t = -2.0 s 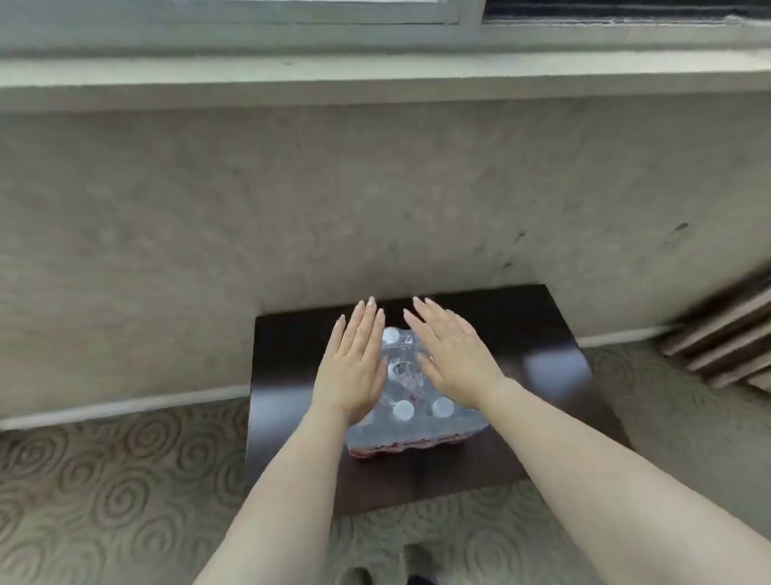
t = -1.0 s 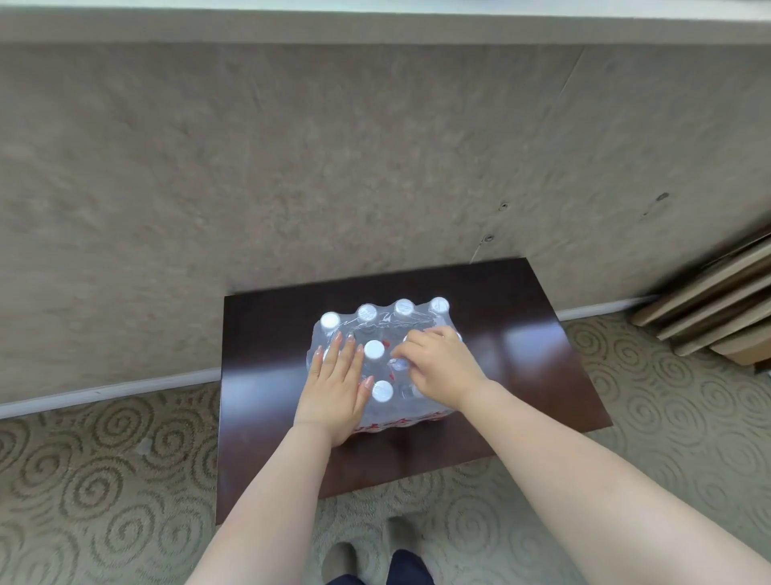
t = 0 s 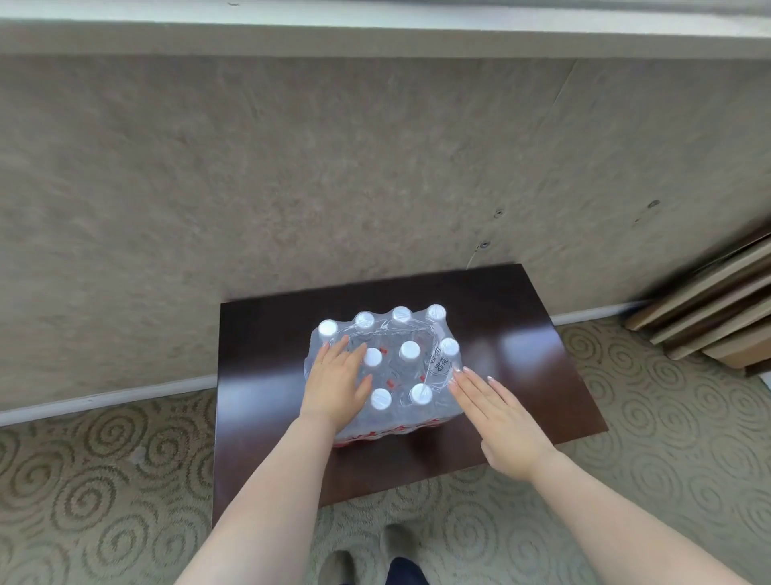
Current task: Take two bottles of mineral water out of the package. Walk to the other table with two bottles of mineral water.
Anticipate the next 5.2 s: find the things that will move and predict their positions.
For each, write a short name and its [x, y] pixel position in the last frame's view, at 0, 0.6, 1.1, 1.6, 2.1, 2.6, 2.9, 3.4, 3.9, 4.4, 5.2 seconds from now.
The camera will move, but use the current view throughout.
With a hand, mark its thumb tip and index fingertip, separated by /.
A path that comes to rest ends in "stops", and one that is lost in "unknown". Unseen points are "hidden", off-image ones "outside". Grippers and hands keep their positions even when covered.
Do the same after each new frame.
clear water bottle with white cap: [375, 367] [375, 367] [375, 367] [377, 361] [368, 306] [354, 314] [353, 313] [333, 338] [109, 558] outside hidden
clear water bottle with white cap: [408, 359] [408, 359] [408, 359] [408, 359] [408, 359] [408, 361] [412, 351] [410, 303] [210, 469] outside hidden
left hand: [369, 371]/[363, 339] [377, 368]/[366, 359] [380, 367]/[368, 353] [386, 357]/[382, 338] [359, 252]/[360, 242] [342, 248]/[347, 245] [339, 242]/[348, 239] [304, 210]/[325, 220] outside/[13, 418] unknown
right hand: [503, 446]/[461, 386] [455, 361]/[435, 346] [411, 359]/[397, 336] [414, 359]/[396, 332] [418, 357]/[393, 337] [414, 354]/[415, 356] [414, 342]/[415, 318] [407, 205]/[399, 217] [69, 359]/[98, 370] outside unknown

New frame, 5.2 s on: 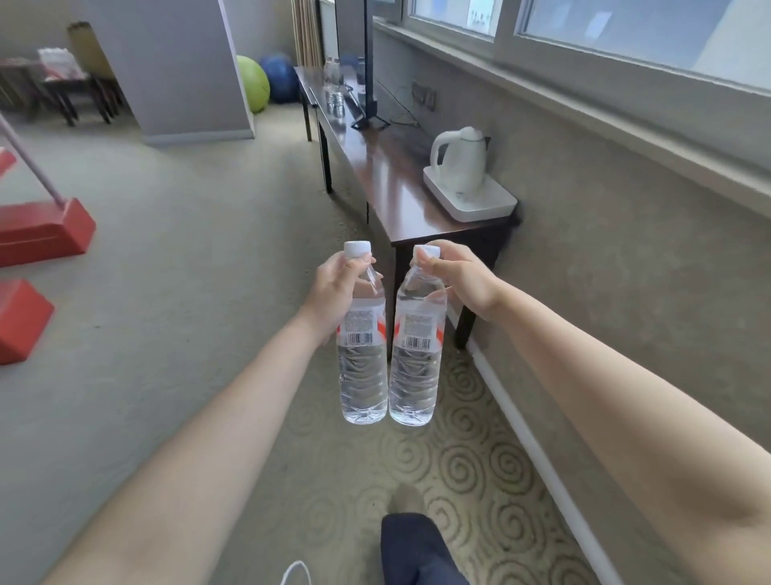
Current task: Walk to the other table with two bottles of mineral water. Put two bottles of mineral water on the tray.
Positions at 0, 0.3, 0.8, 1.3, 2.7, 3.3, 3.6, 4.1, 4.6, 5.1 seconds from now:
clear water bottle with white cap: [361, 338] [350, 254] [320, 179] [284, 135] [395, 106] [416, 133] [427, 147] [423, 146] [423, 153] [428, 166]
clear water bottle with white cap: [418, 340] [396, 250] [354, 185] [313, 139] [401, 104] [416, 133] [431, 151] [429, 153] [430, 161] [433, 171]
left hand: [369, 256]/[377, 265] [349, 189]/[357, 198] [318, 127]/[325, 138] [294, 95]/[301, 103] [415, 86]/[417, 89] [433, 118]/[439, 126] [441, 138]/[445, 142] [434, 140]/[439, 142] [417, 161]/[439, 143] [419, 170]/[439, 162]
right hand: [413, 251]/[412, 266] [387, 178]/[386, 191] [340, 126]/[339, 137] [315, 90]/[316, 98] [420, 77]/[421, 84] [436, 111]/[439, 121] [446, 133]/[452, 143] [438, 129]/[450, 151] [425, 153]/[451, 150] [424, 170]/[447, 162]

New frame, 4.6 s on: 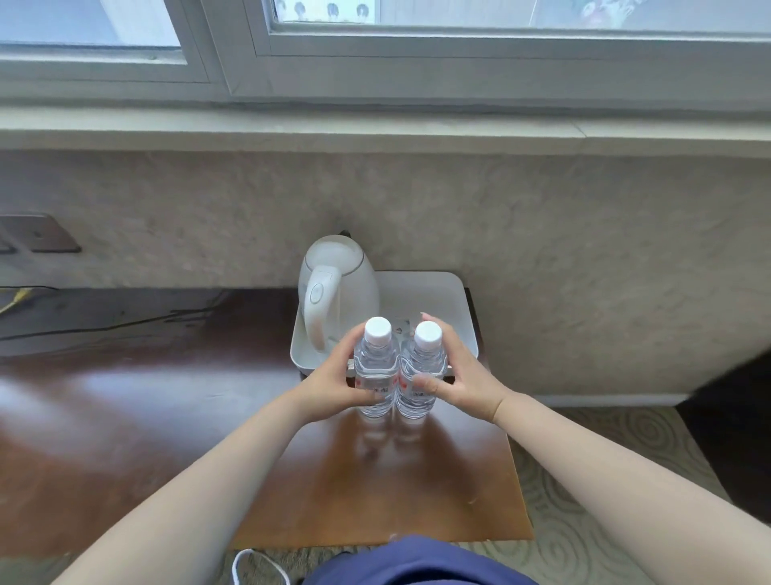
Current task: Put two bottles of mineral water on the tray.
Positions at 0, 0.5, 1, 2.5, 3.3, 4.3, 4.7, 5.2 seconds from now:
clear water bottle with white cap: [377, 372] [379, 372] [417, 287] [414, 252] [420, 240] stops
clear water bottle with white cap: [420, 373] [425, 373] [464, 292] [449, 249] [451, 243] [451, 249] [446, 255] [444, 255]
left hand: [387, 396]/[383, 328] [384, 398]/[378, 344] [421, 313]/[418, 265] [421, 272]/[408, 241] [442, 229]/[413, 204] [426, 228]/[428, 206] [431, 249]/[410, 224] [427, 250]/[413, 219]
right hand: [407, 375]/[416, 317] [417, 392]/[421, 338] [452, 312]/[460, 257] [440, 267]/[458, 228] [449, 247]/[457, 210] [433, 269]/[460, 240] [433, 273]/[450, 258] [429, 283]/[452, 262]

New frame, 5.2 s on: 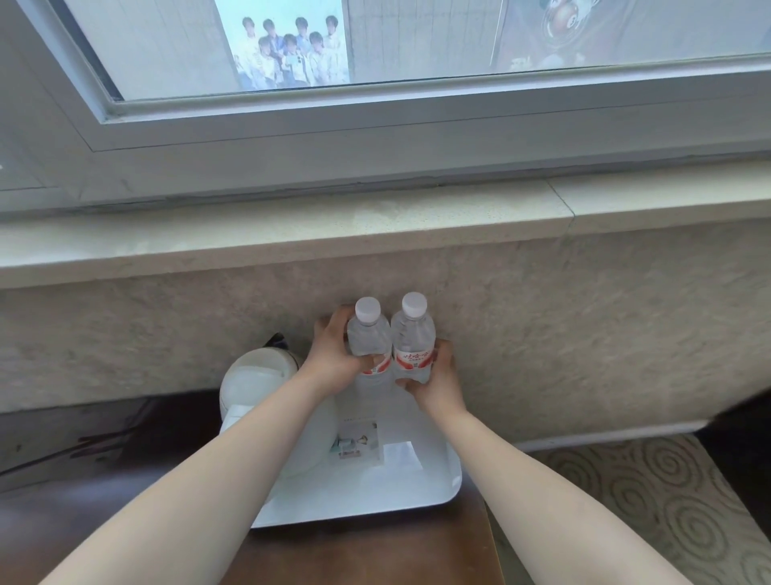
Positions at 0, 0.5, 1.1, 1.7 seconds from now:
clear water bottle with white cap: [370, 344] [368, 346] [369, 351] [368, 361]
left hand: [385, 354]/[365, 311] [381, 358]/[363, 313] [386, 361]/[371, 325] [363, 392]/[352, 345]
right hand: [397, 378]/[423, 348] [395, 379]/[423, 347] [408, 366]/[408, 364] [429, 378]/[434, 344]

